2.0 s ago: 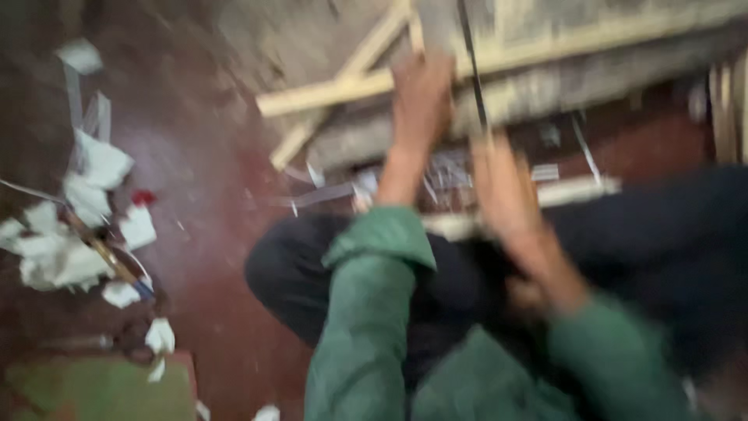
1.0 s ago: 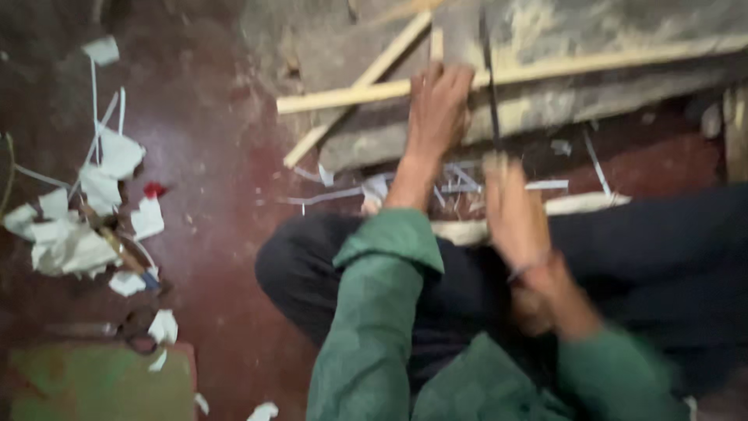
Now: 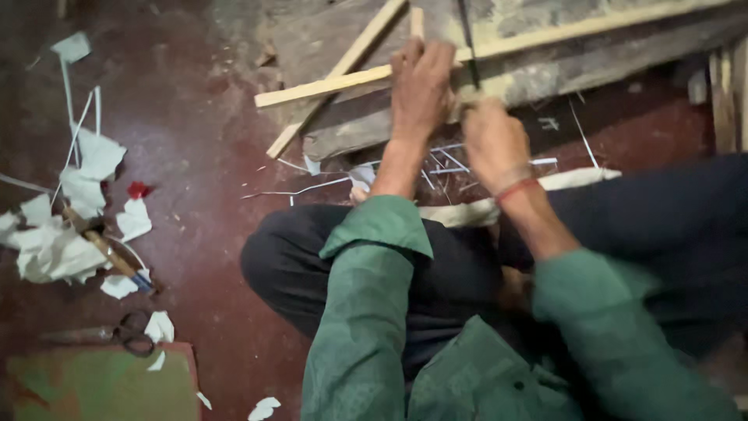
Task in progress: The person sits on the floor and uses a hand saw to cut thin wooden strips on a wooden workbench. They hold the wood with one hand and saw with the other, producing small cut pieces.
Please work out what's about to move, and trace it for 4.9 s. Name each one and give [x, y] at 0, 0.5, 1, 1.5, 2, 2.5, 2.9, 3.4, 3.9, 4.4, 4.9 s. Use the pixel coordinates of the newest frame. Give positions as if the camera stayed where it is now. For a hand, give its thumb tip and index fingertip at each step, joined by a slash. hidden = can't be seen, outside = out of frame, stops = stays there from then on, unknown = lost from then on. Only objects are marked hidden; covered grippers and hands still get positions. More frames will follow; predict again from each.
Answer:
hand saw with wrapped handle: [473, 70] [481, 83] [471, 86] [477, 89] [469, 89] [459, 49] [459, 62] [472, 65] [473, 105] [465, 65] [464, 68]
long wooden strip: [526, 40] [533, 32] [532, 36] [545, 36] [528, 42] [519, 38] [519, 40] [524, 38] [523, 52] [518, 43] [517, 51]
short wooden strip: [417, 35] [417, 35] [433, 71] [446, 61] [433, 46] stops
left hand: [446, 82]/[456, 62] [437, 73]/[446, 47] [428, 118]/[389, 96] [446, 94]/[416, 78] [448, 81]/[444, 61] [444, 77]/[442, 59] [438, 83]/[443, 62] [434, 88]/[438, 62] [425, 71]/[437, 50] [438, 75]/[447, 53] [441, 82]/[446, 62]
right hand: [473, 128]/[486, 130] [485, 143]/[494, 142] [480, 146]/[493, 148] [484, 151]/[497, 152] [477, 154]/[490, 156] [466, 125]/[475, 124] [469, 130]/[474, 129] [472, 130]/[474, 123] [471, 140]/[473, 119] [471, 140]/[473, 129] [469, 135]/[474, 131]

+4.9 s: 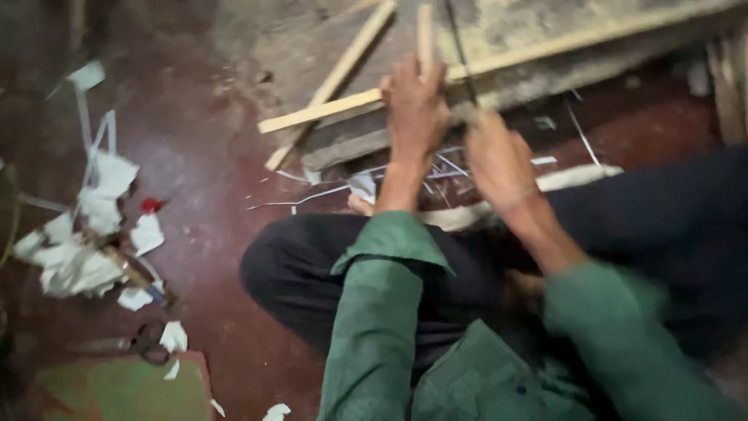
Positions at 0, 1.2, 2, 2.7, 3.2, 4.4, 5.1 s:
hand saw with wrapped handle: [466, 72] [467, 65] [543, 102] [556, 100] [546, 98] outside outside
long wooden strip: [514, 56] [514, 50] outside stops
medium cut wooden strip: [334, 82] [334, 82] [334, 82] [334, 82] [330, 90] [314, 83] [315, 79]
medium cut wooden strip: hidden hidden [362, 90] [337, 128] [343, 99] [334, 92] [335, 87]
left hand: [444, 87]/[448, 67] [440, 81]/[447, 59] [449, 76]/[445, 56] [392, 48]/[384, 28] [381, 75]/[350, 34] [372, 64]/[360, 34] [374, 56]/[364, 31]
right hand: [473, 138]/[479, 134] [474, 129]/[484, 135] [530, 169]/[527, 158] [536, 166]/[529, 168] [533, 168]/[525, 167] [414, 22]/outside [420, 18]/outside

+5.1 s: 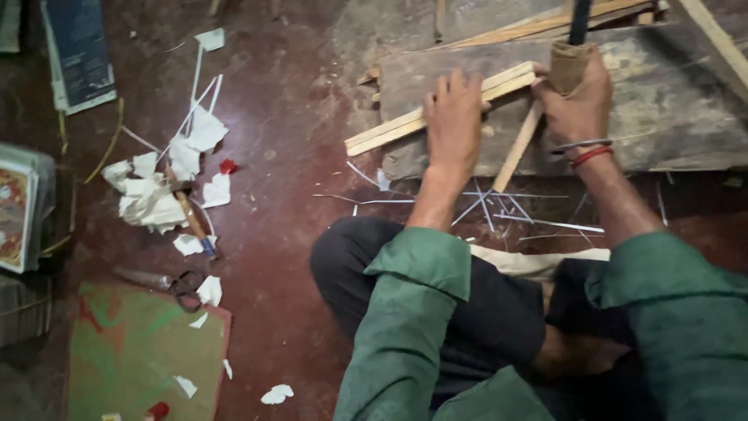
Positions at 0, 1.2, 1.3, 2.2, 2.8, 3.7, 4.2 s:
hand saw with wrapped handle: [580, 23] [657, 5] [679, 24] [725, 141] [747, 167] [716, 160] [661, 135]
medium cut wooden strip: [427, 111] [439, 100] [407, 138] [406, 105] [444, 107] [487, 108] [491, 100]
medium cut wooden strip: [432, 120] [451, 103] [416, 141] [388, 117] [427, 116] [468, 113] hidden
left hand: [480, 104]/[478, 80] [488, 70]/[486, 57] [462, 51]/[459, 32] [307, 83]/[322, 39] [355, 72]/[378, 57] [471, 98]/[467, 85] [505, 99]/[471, 72]
right hand: [536, 82]/[557, 57] [577, 77]/[610, 34] [587, 92]/[619, 57] [500, 211]/[549, 216] [531, 194]/[556, 173] [525, 216]/[544, 198] [531, 220]/[549, 204]

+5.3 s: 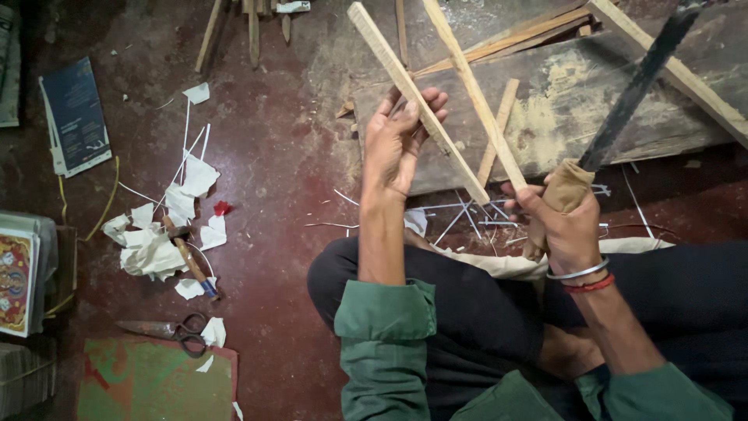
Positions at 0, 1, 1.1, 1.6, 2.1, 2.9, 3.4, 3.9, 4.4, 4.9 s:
hand saw with wrapped handle: [619, 115] [706, 68] [708, 63] [711, 52] [627, 100] [734, 109] [720, 123] [718, 109] [669, 89] [696, 109]
long wooden strip: [684, 80] [684, 80] [702, 82] [698, 70] [611, 98] [663, 73] [629, 85] [638, 79] [628, 80] [624, 124]
medium cut wooden strip: [418, 103] [385, 125] [386, 125] [385, 139] stops
medium cut wooden strip: [476, 97] [394, 119] [393, 123] [473, 161] [426, 81] [533, 152] [539, 146] [540, 145] [536, 138] [532, 144]
left hand: [413, 104]/[409, 81] [402, 132]/[376, 111] [405, 131]/[377, 110] [492, 160]/[484, 146] [431, 111]/[417, 91] [549, 154]/[567, 136] [542, 158]/[564, 133] [538, 146]/[554, 109] [537, 144]/[533, 106] [437, 158]/[421, 144]
right hand: [526, 192]/[542, 182] [637, 127]/[671, 111] [671, 128]/[709, 109] [691, 105]/[723, 87] [607, 113]/[617, 94] [640, 141]/[649, 142] [647, 134]/[670, 134] [629, 143]/[670, 128] [611, 139]/[645, 126] [617, 151]/[656, 139]

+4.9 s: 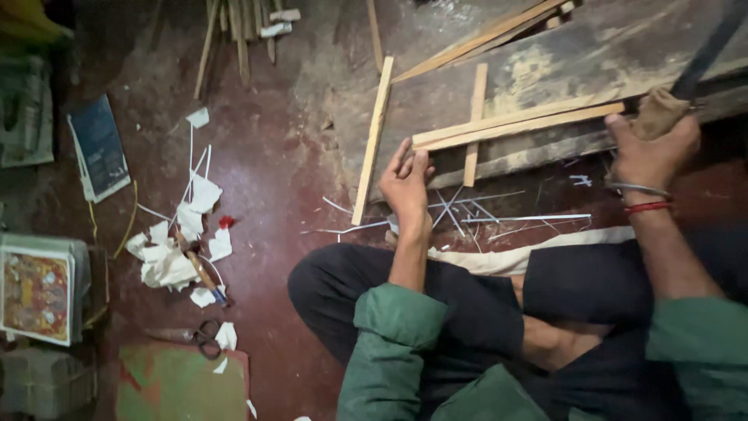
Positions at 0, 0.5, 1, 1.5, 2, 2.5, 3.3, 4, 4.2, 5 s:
hand saw with wrapped handle: [697, 70] [694, 67] [692, 67] [692, 68] [701, 70] [703, 73] [743, 69] [536, 127] [477, 135] [540, 99]
long wooden strip: [579, 103] [586, 98] [582, 98] [583, 98] [585, 96] [587, 96] [623, 96] [495, 72] [498, 63] [510, 97]
medium cut wooden strip: [519, 127] [522, 125] [522, 126] [521, 125] [521, 124] [522, 124] [520, 132] [396, 148] [404, 146] [411, 147]
left hand: [422, 152]/[408, 139] [424, 148]/[413, 136] [424, 150]/[412, 137] [420, 146]/[411, 136] [422, 143]/[410, 134] [423, 144]/[411, 135] [573, 141]/[578, 86] [430, 136]/[432, 93] [432, 134]/[435, 104] [459, 139]/[464, 108]
right hand: [614, 125]/[656, 107] [611, 124]/[645, 108] [611, 126]/[644, 108] [611, 126]/[640, 109] [618, 124]/[644, 111] [618, 118]/[648, 109] [632, 118]/[674, 101] [501, 192]/[527, 178] [469, 190]/[494, 169] [533, 165]/[549, 158]

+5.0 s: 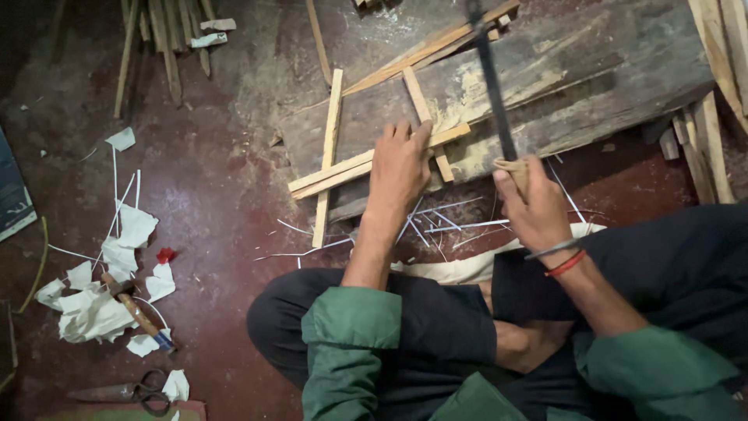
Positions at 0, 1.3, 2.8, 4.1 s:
hand saw with wrapped handle: [499, 117] [462, 109] [469, 128] [463, 105]
left hand: [427, 154]/[431, 125] [451, 138]/[445, 110] [443, 147]/[448, 112] [452, 155]/[455, 124]
right hand: [498, 177]/[510, 170] [473, 165]/[486, 158] [482, 170]/[491, 165] [478, 158]/[488, 152]

